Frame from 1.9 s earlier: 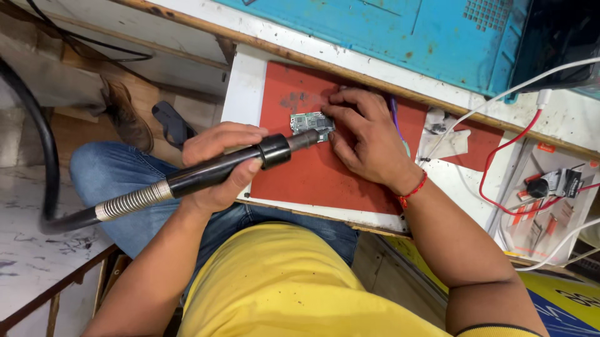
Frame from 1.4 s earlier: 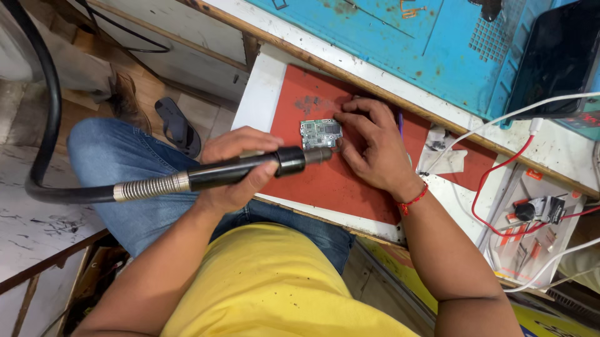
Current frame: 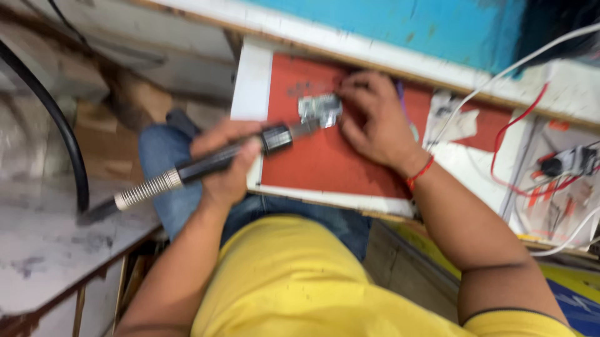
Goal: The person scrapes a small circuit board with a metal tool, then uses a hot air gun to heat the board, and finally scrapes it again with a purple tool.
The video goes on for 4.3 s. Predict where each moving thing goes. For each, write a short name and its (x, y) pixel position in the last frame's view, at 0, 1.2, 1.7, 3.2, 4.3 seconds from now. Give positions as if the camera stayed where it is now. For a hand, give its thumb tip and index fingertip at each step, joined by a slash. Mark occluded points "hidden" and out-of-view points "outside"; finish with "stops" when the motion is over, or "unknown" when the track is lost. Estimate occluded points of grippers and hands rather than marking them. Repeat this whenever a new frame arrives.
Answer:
black hot air gun: (223, 159) (224, 167) (221, 159) (235, 164) (234, 170)
left hand: (258, 140)/(256, 122) (260, 143)/(253, 130) (263, 147)/(254, 126) (272, 143)/(260, 122) (269, 152)/(261, 133)
right hand: (343, 114)/(338, 87) (342, 116)/(334, 91) (340, 118)/(333, 92) (342, 118)/(333, 93) (340, 119)/(328, 93)

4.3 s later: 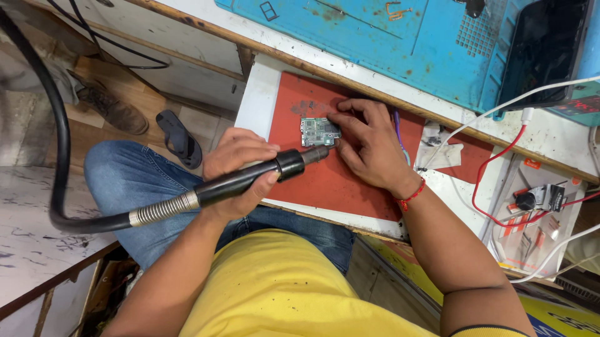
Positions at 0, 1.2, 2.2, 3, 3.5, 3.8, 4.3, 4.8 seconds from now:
black hot air gun: (238, 182) (241, 178) (230, 173) (236, 183) (227, 180) (224, 172) (223, 174) (229, 173)
left hand: (274, 167)/(269, 148) (278, 165)/(269, 145) (271, 162)/(264, 145) (275, 170)/(268, 151) (268, 164)/(259, 147) (265, 161)/(257, 144) (266, 167)/(259, 149) (270, 163)/(262, 146)

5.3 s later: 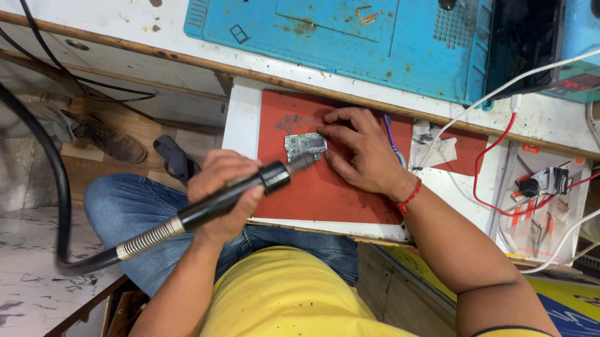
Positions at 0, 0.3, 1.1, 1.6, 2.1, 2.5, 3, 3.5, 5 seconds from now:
black hot air gun: (222, 201) (222, 203) (212, 198) (218, 199) (216, 199) (207, 189) (208, 183) (213, 194) (214, 193)
left hand: (261, 184)/(252, 167) (260, 182)/(250, 168) (253, 181)/(245, 168) (257, 182)/(250, 168) (252, 181)/(244, 167) (248, 176)/(241, 161) (249, 169)/(245, 153) (249, 177)/(243, 160) (253, 178)/(245, 163)

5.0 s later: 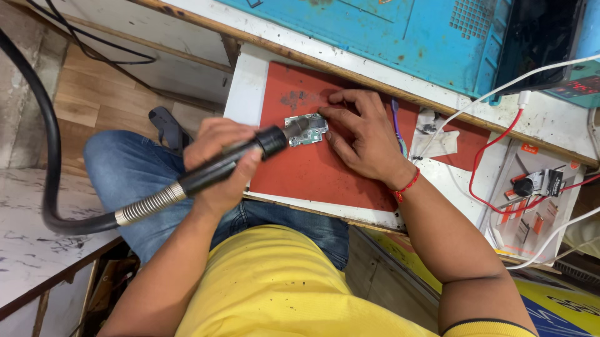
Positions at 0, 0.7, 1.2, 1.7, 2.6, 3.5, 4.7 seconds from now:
black hot air gun: (219, 167) (221, 172) (217, 171) (221, 170) (208, 161) (212, 170) (216, 169)
left hand: (261, 155)/(253, 138) (261, 155)/(251, 137) (259, 159)/(251, 143) (262, 162)/(254, 145) (248, 145)/(240, 132) (252, 153)/(243, 142) (262, 157)/(250, 145)

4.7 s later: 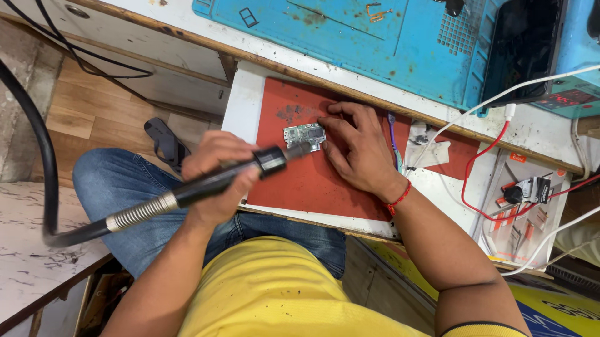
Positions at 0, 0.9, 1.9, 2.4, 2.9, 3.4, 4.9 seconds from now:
left hand: (261, 170)/(250, 158) (257, 167)/(246, 155) (254, 166)/(244, 158) (255, 169)/(245, 162) (249, 164)/(240, 157) (250, 170)/(241, 161) (246, 159)/(235, 151)
right hand: (328, 146)/(324, 120) (325, 145)/(320, 125) (321, 142)/(320, 117) (322, 143)/(319, 117) (320, 155)/(314, 130) (318, 150)/(315, 125) (328, 143)/(322, 118)

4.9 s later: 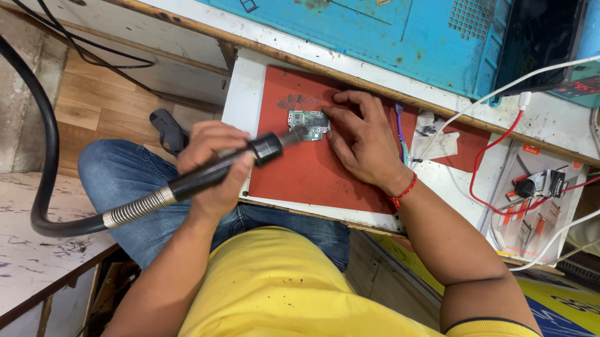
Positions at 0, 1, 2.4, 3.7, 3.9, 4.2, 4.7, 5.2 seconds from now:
small green circuit board: (308, 124) (307, 129) (313, 120) (305, 133) (305, 135) (305, 134) (305, 130) (303, 130)
left hand: (249, 149)/(238, 141) (253, 151)/(241, 142) (252, 154)/(241, 147) (255, 159)/(244, 148) (256, 162)/(245, 150) (257, 159)/(244, 148) stops

